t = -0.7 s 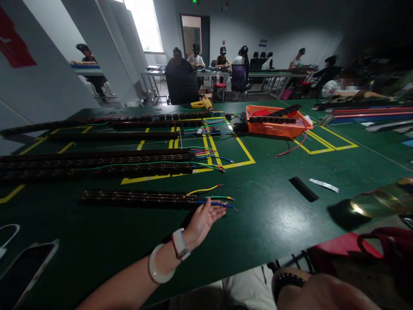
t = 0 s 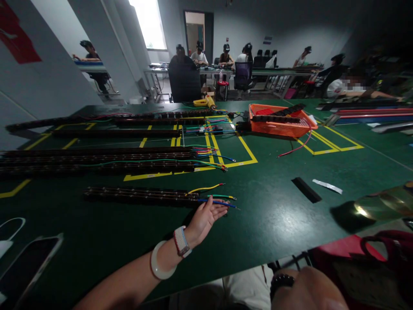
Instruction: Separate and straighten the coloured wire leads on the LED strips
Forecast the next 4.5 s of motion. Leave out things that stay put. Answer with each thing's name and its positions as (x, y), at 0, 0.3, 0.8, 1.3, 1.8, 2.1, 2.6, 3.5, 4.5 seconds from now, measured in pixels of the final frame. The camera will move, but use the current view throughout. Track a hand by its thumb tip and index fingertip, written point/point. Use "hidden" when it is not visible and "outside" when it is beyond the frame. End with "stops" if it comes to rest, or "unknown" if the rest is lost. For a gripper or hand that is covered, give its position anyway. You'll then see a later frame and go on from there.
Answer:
blue wire lead: (219, 202) (219, 203) (218, 202) (216, 203) (209, 202) (209, 202) (206, 200) stops
left hand: (212, 196)/(221, 202) (212, 197)/(222, 202) (214, 197)/(223, 202) (230, 212)/(234, 223) (230, 211)/(232, 220) (230, 212)/(232, 221) (222, 202)/(233, 214) (215, 196)/(220, 198) (213, 196)/(222, 197)

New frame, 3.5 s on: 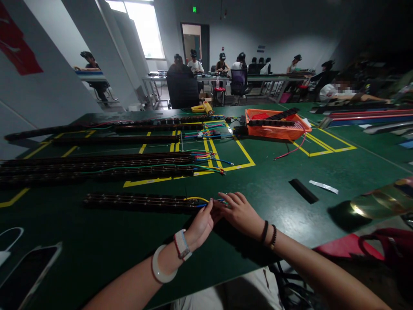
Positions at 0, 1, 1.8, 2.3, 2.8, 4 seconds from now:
blue wire lead: (204, 206) (204, 205) (214, 204) (216, 205) (217, 207) (209, 201)
left hand: (214, 200)/(219, 201) (213, 199)/(221, 201) (212, 199)/(221, 203) (212, 199)/(222, 205) (215, 199)/(222, 206) (221, 206)/(230, 216)
right hand: (224, 212)/(215, 203) (229, 194)/(231, 194) (231, 205)/(238, 204) (231, 199)/(238, 201) (229, 195)/(235, 197) (230, 205)/(237, 209)

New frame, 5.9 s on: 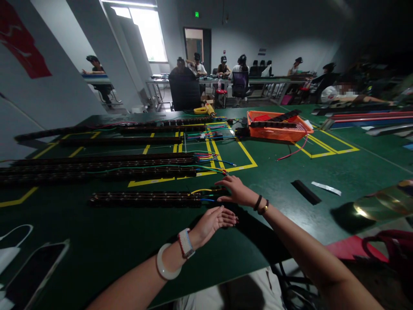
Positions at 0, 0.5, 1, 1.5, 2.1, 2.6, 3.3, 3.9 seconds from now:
yellow wire lead: (205, 190) (202, 193) (198, 197) (202, 198) (203, 196) (203, 186) stops
green wire lead: (209, 195) (212, 198) (215, 200) (217, 203) (216, 202) (219, 200) (217, 198) (215, 186)
blue wire lead: (210, 200) (206, 200) (202, 205) (205, 205) (205, 204) (216, 203) (216, 202) (217, 199)
left hand: (224, 206)/(232, 214) (216, 200)/(228, 203) (212, 200)/(214, 199) (211, 197)/(221, 200) (212, 197)/(222, 199) stops
right hand: (219, 201)/(217, 186) (216, 201)/(218, 200) (216, 210)/(211, 203) (226, 215)/(228, 210) (228, 202)/(228, 203) (219, 179)/(218, 179) (229, 199)/(234, 200) (226, 185)/(231, 188)

